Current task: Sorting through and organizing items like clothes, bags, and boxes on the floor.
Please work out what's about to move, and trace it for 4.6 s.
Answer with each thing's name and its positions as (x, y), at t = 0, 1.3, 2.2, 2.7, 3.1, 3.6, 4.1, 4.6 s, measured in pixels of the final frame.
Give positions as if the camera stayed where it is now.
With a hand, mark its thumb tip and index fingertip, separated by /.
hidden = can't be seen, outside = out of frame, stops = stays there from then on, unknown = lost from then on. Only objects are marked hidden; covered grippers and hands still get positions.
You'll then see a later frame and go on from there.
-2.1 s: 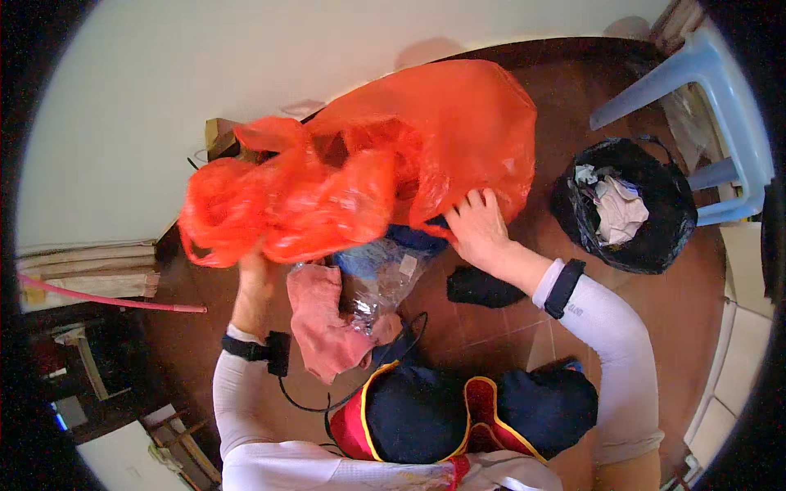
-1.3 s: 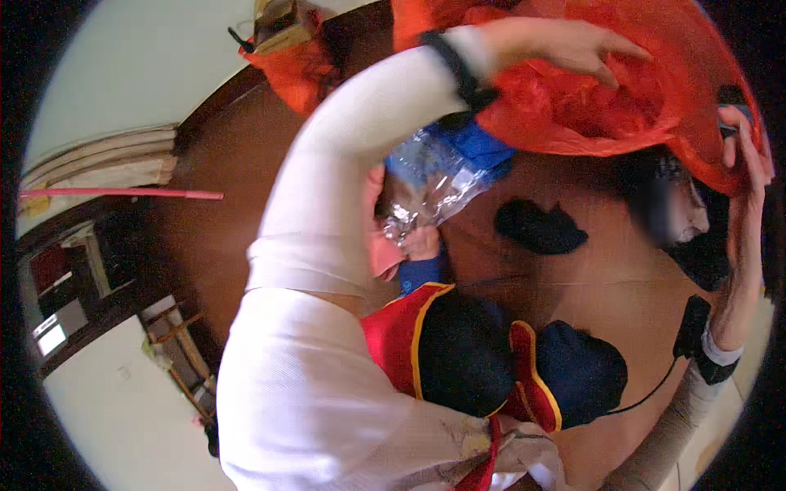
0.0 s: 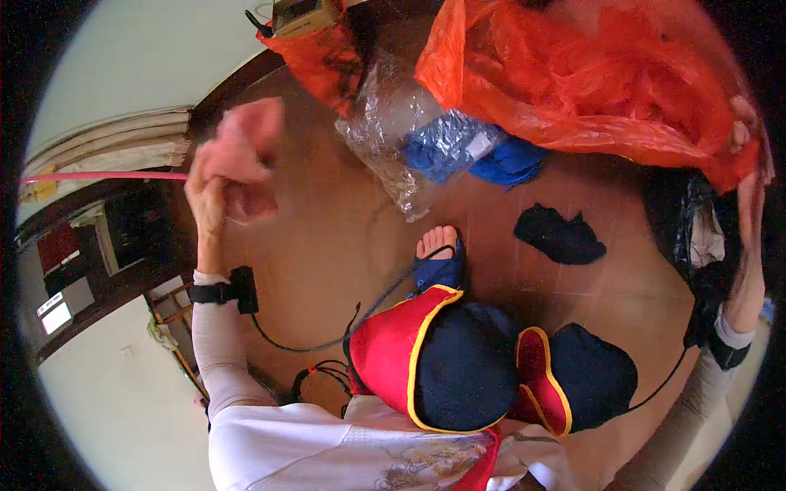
large red plastic bag: (589, 86) (646, 87) stops
clear plastic bag with barcode label: (399, 135) (626, 198) (621, 216) (645, 226) (635, 220) (689, 295) (690, 226) (705, 219)
pink cloth: (243, 157) (585, 276) stops
left hand: (219, 173)/(222, 149) (652, 158)/(647, 157) (636, 102)/(642, 108) (635, 158)/(648, 123) (678, 178)/(683, 183) (687, 293)/(731, 299) (694, 225)/(702, 226) (700, 206)/(704, 200)

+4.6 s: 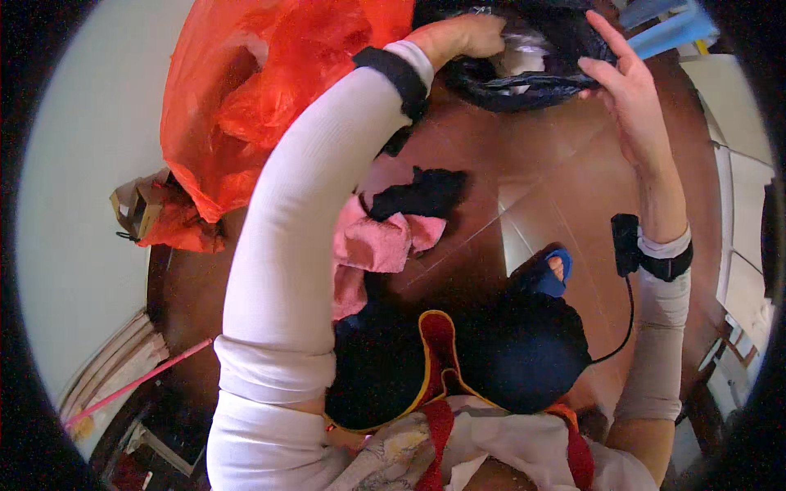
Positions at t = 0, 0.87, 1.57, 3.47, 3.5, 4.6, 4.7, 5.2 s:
large red plastic bag: (264, 86) (264, 86) (264, 86) (250, 78) (262, 69) (406, 7) stops
clear plastic bag with barcode label: (522, 49) (507, 61) stops
pink cloth: (375, 245) (388, 218) (467, 196) stops
blue cloth: (261, 220) (261, 220) (296, 206) (393, 169) stops
left hand: (499, 46)/(504, 36) (466, 247)/(495, 231) (339, 199)/(341, 175) (359, 87)/(361, 87) (363, 88)/(368, 87) (516, 57)/(521, 47) outside unknown
right hand: (587, 64)/(585, 22) (594, 60)/(593, 24) (641, 81)/(646, 67) (621, 64)/(654, 58) (626, 51)/(661, 49) outside outside (618, 71)/(618, 70)

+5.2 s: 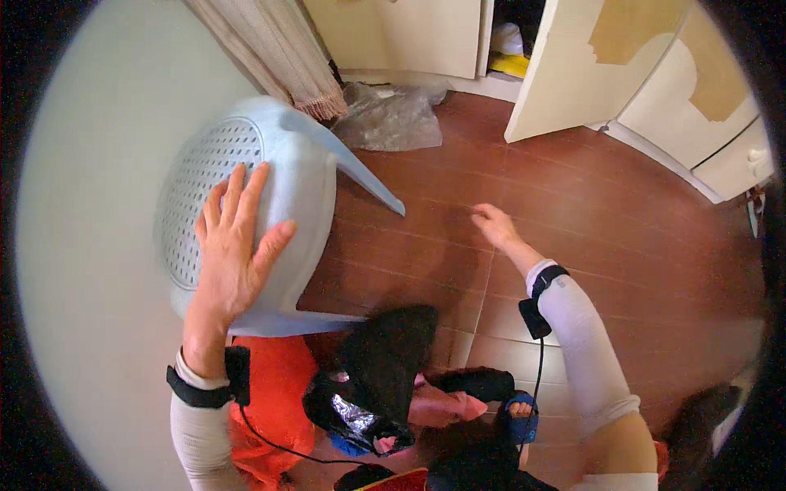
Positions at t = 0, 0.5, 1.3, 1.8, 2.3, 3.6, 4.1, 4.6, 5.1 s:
large red plastic bag: (273, 399) (273, 399) (273, 399) (273, 399) (273, 399) (273, 399) (196, 418) (206, 440) (215, 434)
light blue plastic stool: (258, 215) (243, 223) (275, 218) (274, 241) (179, 309) stops
translucent whitish plastic bag: (389, 117) (389, 117) (389, 117) (410, 176) (384, 213) (222, 336) (236, 334) (245, 362) (233, 374)
left hand: (282, 226)/(259, 170) (291, 266)/(258, 205) (307, 264)/(273, 207) (268, 208)/(243, 171) unknown
right hand: (473, 216)/(475, 207) (460, 203)/(471, 184) (421, 179)/(429, 169) (430, 212)/(431, 207) (420, 226)/(370, 207) (238, 360)/(210, 345) (169, 379)/(179, 378) (164, 387)/(151, 361) (155, 368)/(153, 346)

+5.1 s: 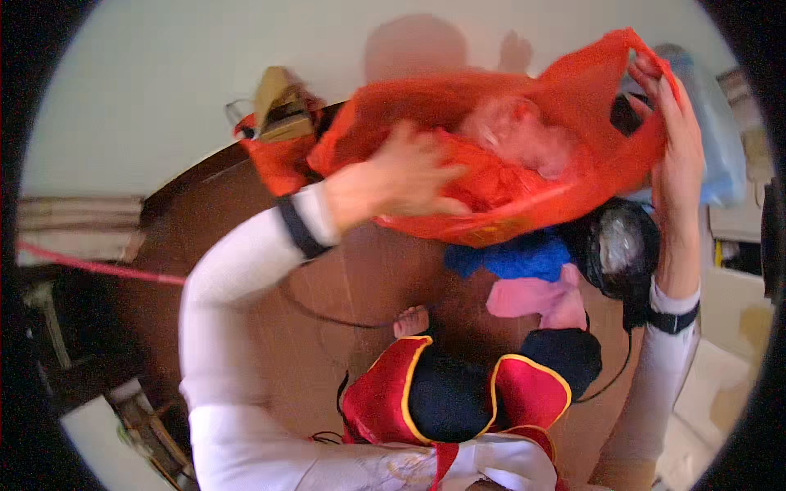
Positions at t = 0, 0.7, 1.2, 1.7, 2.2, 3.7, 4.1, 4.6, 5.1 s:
large red plastic bag: (491, 153) (467, 157) (486, 185) (471, 217) (367, 239) (397, 283) (365, 270) (357, 265) (356, 266)
small white plastic ring: hidden hidden hidden hidden (598, 194) (510, 175) (510, 193) (614, 235) hidden
left hand: (461, 216)/(471, 168) (371, 185)/(389, 168) (511, 194)/(482, 101) (475, 127)/(486, 101) (418, 41)/(424, 27) (364, 256)/(386, 242) (313, 236)/(328, 222) (319, 228)/(338, 209) (311, 222)/(331, 208)
right hand: (664, 85)/(643, 58) (521, 131)/(515, 111) (427, 219)/(427, 219) (495, 157)/(491, 75) (371, 227)/(374, 190) (515, 189)/(506, 169) (504, 192)/(505, 194) (622, 232)/(615, 228) (610, 245)/(616, 226)

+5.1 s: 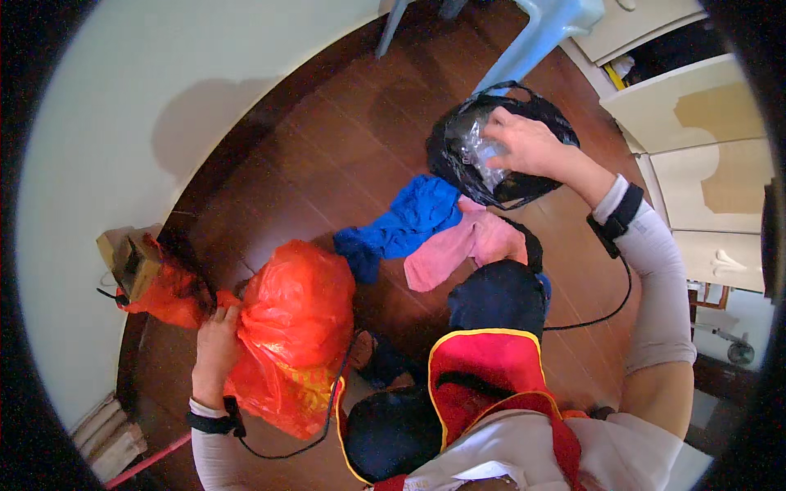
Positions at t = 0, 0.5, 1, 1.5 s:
large red plastic bag: (292, 334) (281, 329) (324, 336) (324, 336)
pink cloth: (464, 245) (464, 245) (446, 257) (448, 270)
black cloth: (531, 245) (531, 245) (531, 245) (513, 243)
left hand: (230, 331)/(235, 308) (208, 334)/(209, 288) (377, 226)/(400, 191) (383, 242)/(403, 228)
right hand: (489, 162)/(484, 139) (486, 245)/(460, 230) (472, 258)/(459, 233) (510, 261)/(513, 230)

